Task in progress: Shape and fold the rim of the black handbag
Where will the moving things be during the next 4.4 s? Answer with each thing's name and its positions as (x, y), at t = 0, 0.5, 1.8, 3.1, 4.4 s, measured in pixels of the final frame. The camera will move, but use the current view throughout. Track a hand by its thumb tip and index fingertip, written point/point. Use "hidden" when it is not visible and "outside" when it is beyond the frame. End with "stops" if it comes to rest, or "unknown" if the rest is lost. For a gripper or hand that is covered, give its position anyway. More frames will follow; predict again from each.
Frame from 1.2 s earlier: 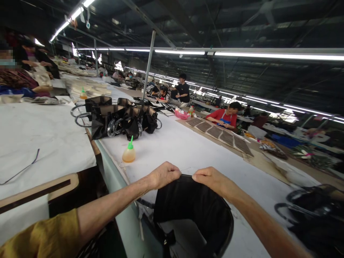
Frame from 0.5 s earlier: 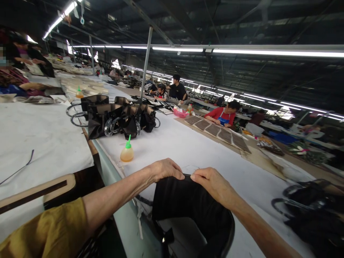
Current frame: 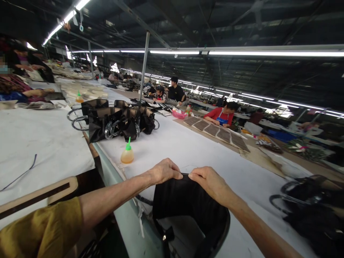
black handbag: (191, 211) (190, 214) (192, 210) (195, 218) (191, 193)
left hand: (183, 178)/(178, 180) (192, 183)/(190, 183) (201, 179)/(201, 183) (206, 184)/(201, 184) (198, 173)/(198, 173)
right hand: (192, 176)/(201, 185) (205, 176)/(209, 188) (207, 180)/(215, 192) (209, 184)/(212, 192) (202, 171)/(205, 177)

